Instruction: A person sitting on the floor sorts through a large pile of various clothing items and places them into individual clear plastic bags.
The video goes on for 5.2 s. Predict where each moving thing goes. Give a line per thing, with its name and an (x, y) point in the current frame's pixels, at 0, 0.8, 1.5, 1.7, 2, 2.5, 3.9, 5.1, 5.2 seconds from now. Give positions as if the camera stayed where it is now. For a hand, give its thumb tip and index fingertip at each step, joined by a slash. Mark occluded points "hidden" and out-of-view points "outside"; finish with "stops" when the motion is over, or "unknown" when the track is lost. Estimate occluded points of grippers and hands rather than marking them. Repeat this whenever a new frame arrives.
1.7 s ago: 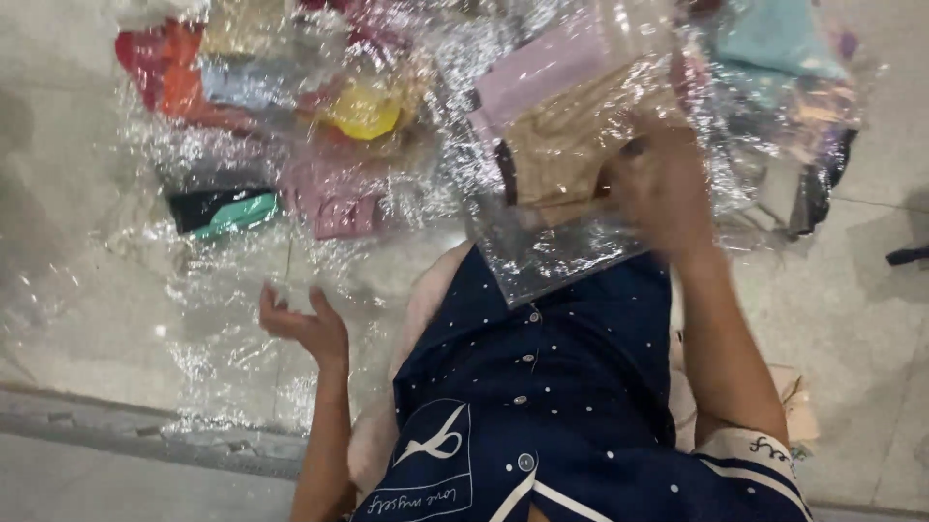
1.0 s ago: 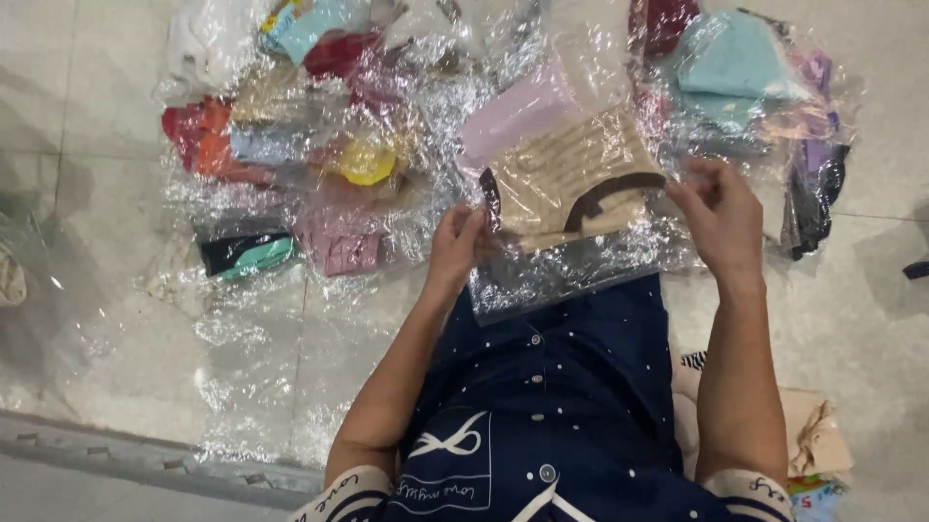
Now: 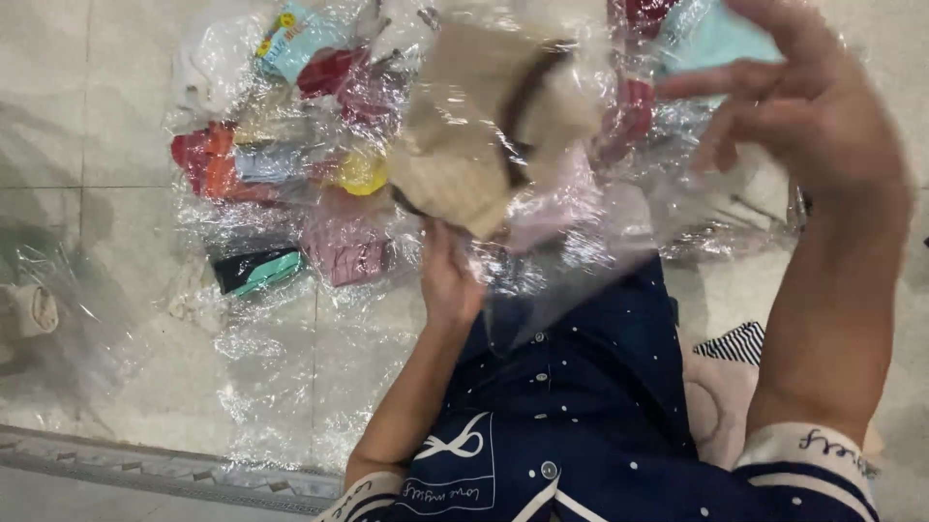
beige ribbed garment with brown trim: (472, 123) (485, 151) (505, 153) (498, 156) (496, 163) (490, 159) (459, 225) (700, 290) (698, 291)
clear plastic bag: (530, 174) (588, 191) (603, 190) (593, 192) (592, 191) (585, 191) (524, 229) (513, 249) (512, 248)
left hand: (440, 229)/(441, 212) (508, 279)/(519, 310) (734, 262)/(699, 209) (698, 230)/(687, 225) (698, 246)/(711, 216) (744, 253)/(706, 184) (438, 211)/(427, 210) (392, 203)/(388, 206) (390, 204)/(387, 207)
right hand: (725, 142)/(708, 28) (755, 222)/(757, 200) (703, 230)/(730, 189) (703, 233)/(732, 203) (729, 219)/(747, 178) (762, 218)/(733, 191) (492, 207)/(504, 183) (709, 293)/(734, 302) (711, 295)/(729, 306)

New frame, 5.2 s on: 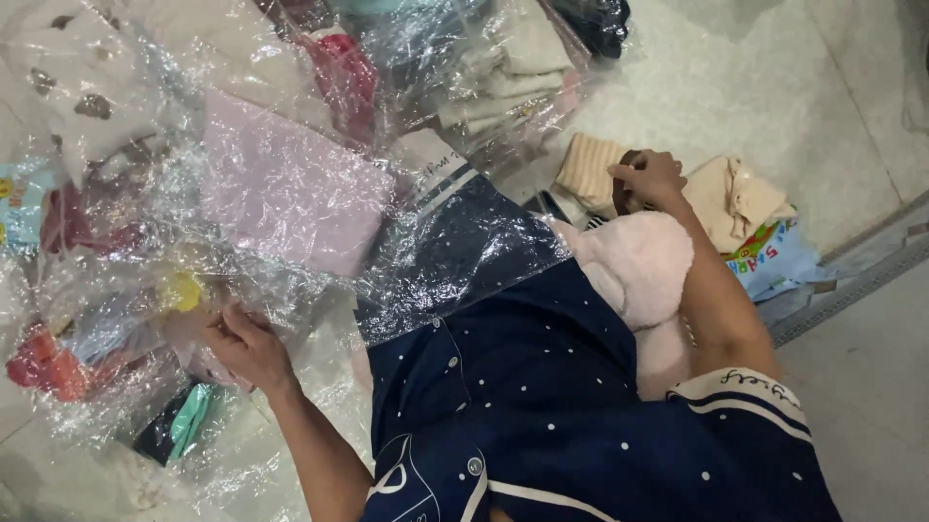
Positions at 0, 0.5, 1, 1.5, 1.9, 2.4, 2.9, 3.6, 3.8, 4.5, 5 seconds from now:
beige ribbed garment with brown trim: (598, 173) (611, 182) (606, 198) stops
folded light pink garment: (290, 184) (290, 184) (290, 184) (290, 184) (290, 184) (290, 184) (279, 188) (310, 199) (293, 242) (297, 250) (349, 227)
clear plastic bag: (392, 254) (389, 246) (351, 262) (202, 434) (232, 521) (281, 465) (271, 473) stops
clear plastic bag: (279, 167) (279, 167) (279, 167) (279, 167) (279, 167) (279, 167) (295, 183) (329, 178) (326, 217) (372, 212) (411, 184)
left hand: (226, 308)/(230, 309) (213, 308)/(214, 308) (206, 337)/(208, 335) outside outside (318, 420)/(292, 440) (252, 353)/(244, 338) (303, 260)/(278, 253) (251, 280)/(266, 245) (246, 310)/(294, 246) (303, 277)/(316, 253)
right hand: (607, 173)/(634, 168) (641, 163)/(669, 149) (611, 184)/(617, 180) (259, 264)/(193, 231) (291, 429)/(279, 442) (347, 408)/(336, 407) (275, 210)/(258, 178) (329, 226)/(334, 215) (272, 337)/(261, 316) (451, 172)/(458, 114) (523, 103)/(526, 77)

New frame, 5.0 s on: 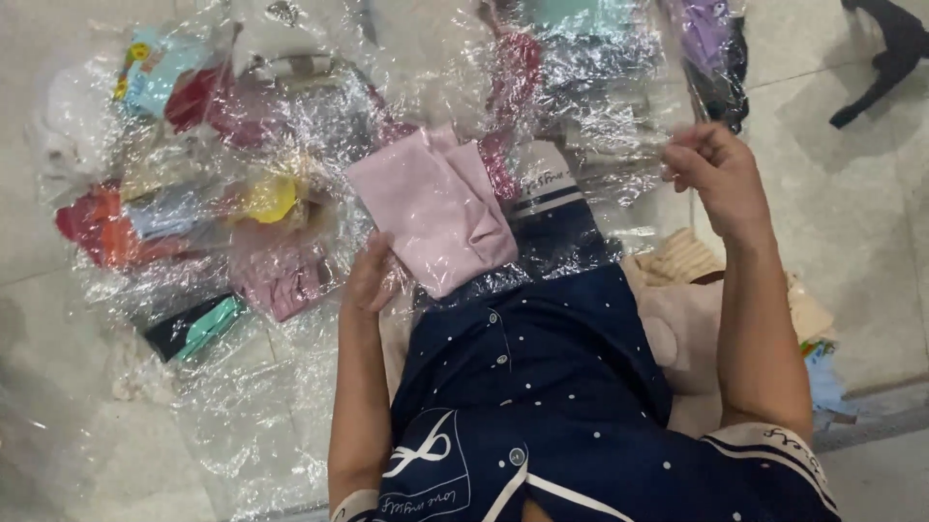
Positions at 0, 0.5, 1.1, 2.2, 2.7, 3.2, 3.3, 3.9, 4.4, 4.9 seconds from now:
folded light pink garment: (433, 207) (438, 218) (453, 230) (772, 216) (734, 231) (710, 230) stops
clear plastic bag: (508, 188) (526, 192) (520, 211) (494, 221) (488, 229) (452, 220) (452, 212) (243, 332) (239, 408) (264, 400)
left hand: (387, 237)/(402, 220) (392, 239)/(407, 238) (393, 235)/(411, 249) (374, 217)/(392, 188) (361, 233)/(373, 206) (314, 265)/(328, 238) (298, 276)/(311, 248) (112, 392)/(123, 380) (140, 435)/(140, 442) (242, 370)/(196, 387)
right hand: (675, 152)/(684, 131) (701, 147)/(704, 144) (558, 228)/(527, 201) (766, 233)/(760, 219) (712, 237)/(732, 217) (701, 128)/(718, 83) (586, 113)/(603, 27) (336, 220)/(332, 214) (348, 352)/(351, 344) (366, 356)/(371, 350)

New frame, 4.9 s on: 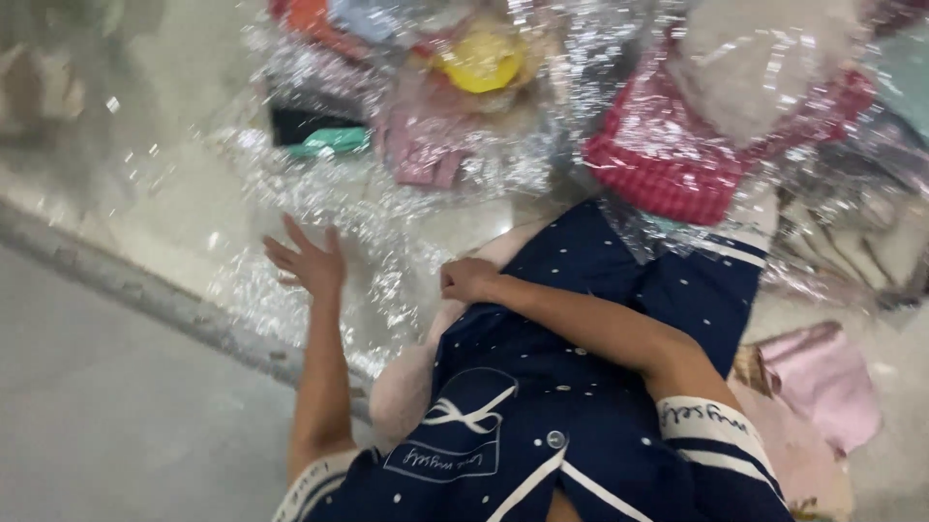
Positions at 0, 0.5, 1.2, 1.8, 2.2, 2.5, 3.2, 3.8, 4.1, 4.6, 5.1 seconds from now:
cream white garment: (762, 61) (762, 61) (767, 76) (832, 133) (664, 178) (642, 186) (600, 205) (649, 242) (664, 253) outside outside
clear plastic bag: (341, 276) (377, 282) (377, 282) (377, 282) (377, 282) (377, 282) (377, 282) (377, 282) hidden hidden hidden
clear plastic bag: (762, 61) (762, 61) (762, 79) (820, 151) (673, 209) (685, 226) (684, 246) (703, 278) (706, 300) (634, 252) (633, 264)
left hand: (327, 233)/(282, 221) (415, 206)/(389, 181) (684, 126)/(645, 116) (693, 163)/(688, 135) (571, 180)/(604, 177) (587, 199)/(590, 191) (534, 200)/(559, 197) (555, 201)/(577, 208) (584, 189)/(576, 176) (577, 137)/(586, 123) (629, 160)/(612, 135)
right hand: (444, 294)/(447, 291) (661, 162)/(661, 147) (815, 133)/(816, 138) (805, 250)/(831, 232) (712, 271)/(752, 226) (839, 248)/(881, 228) (832, 249)/(795, 210) (742, 278)/(733, 261) (700, 281)/(684, 272) outside outside

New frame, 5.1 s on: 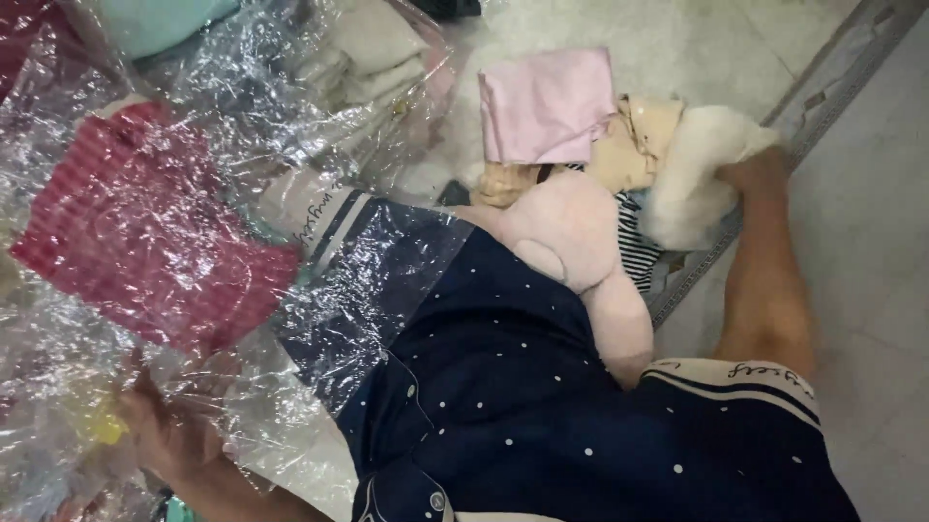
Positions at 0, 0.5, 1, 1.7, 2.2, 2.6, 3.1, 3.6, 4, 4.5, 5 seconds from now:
red checkered garment: (145, 232) (145, 232) (145, 232) (145, 232) (145, 232) (157, 254) (167, 261) (155, 280) (271, 267) (183, 295) (206, 295)
clear plastic bag: (298, 326) (296, 338) outside outside outside outside outside outside outside outside hidden
clear plastic bag: (145, 225) (145, 225) (145, 225) (145, 225) (145, 225) (173, 250) (177, 256) (155, 265) (279, 239) (230, 249) (244, 248)
left hand: (120, 397)/(126, 365) (164, 436)/(167, 390) outside outside (188, 488)/(156, 501) (196, 310)/(147, 317) (222, 362)/(208, 369) (286, 363)/(345, 333) (293, 343)/(292, 319) (158, 362)/(126, 353) (214, 367)/(208, 352)
right hand: (726, 174)/(759, 156) (649, 85)/(670, 42) (149, 434)/(149, 414) (311, 451)/(314, 458) (124, 390)/(94, 388) (192, 198)/(189, 132) (226, 225)/(233, 214) (267, 311)/(266, 308) (404, 311)/(407, 305) (292, 101)/(282, 62) (265, 104)/(273, 94)

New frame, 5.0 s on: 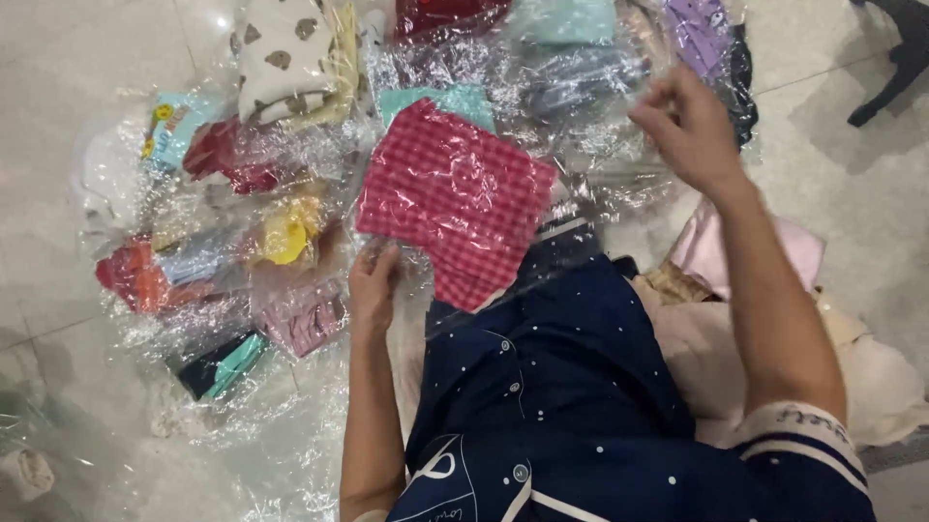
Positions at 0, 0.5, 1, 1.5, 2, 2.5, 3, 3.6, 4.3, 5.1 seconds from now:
red checkered garment: (457, 200) (480, 223) (481, 225) (477, 230) (482, 237) (470, 236) (556, 213) (812, 273) (802, 258) (802, 258)
clear plastic bag: (508, 188) (534, 216) (536, 225) (542, 233) (532, 234) (515, 233) (507, 226) (460, 266) (481, 252) (263, 399)
left hand: (394, 253)/(387, 238) (408, 259)/(406, 237) (394, 245)/(402, 221) (392, 245)/(396, 229) (402, 251)/(396, 226) (392, 255)/(382, 239) (362, 233)/(372, 198) (386, 237)/(391, 199) (327, 262)/(344, 235) (125, 428)/(120, 437)
right hand: (638, 112)/(649, 110) (686, 177)/(693, 177) (725, 172)/(719, 166) (703, 180)/(719, 160) (621, 210)/(608, 203) (519, 233)/(521, 195) (614, 238)/(612, 251) (799, 298)/(792, 287) (810, 166)/(850, 134) (317, 361)/(307, 367)

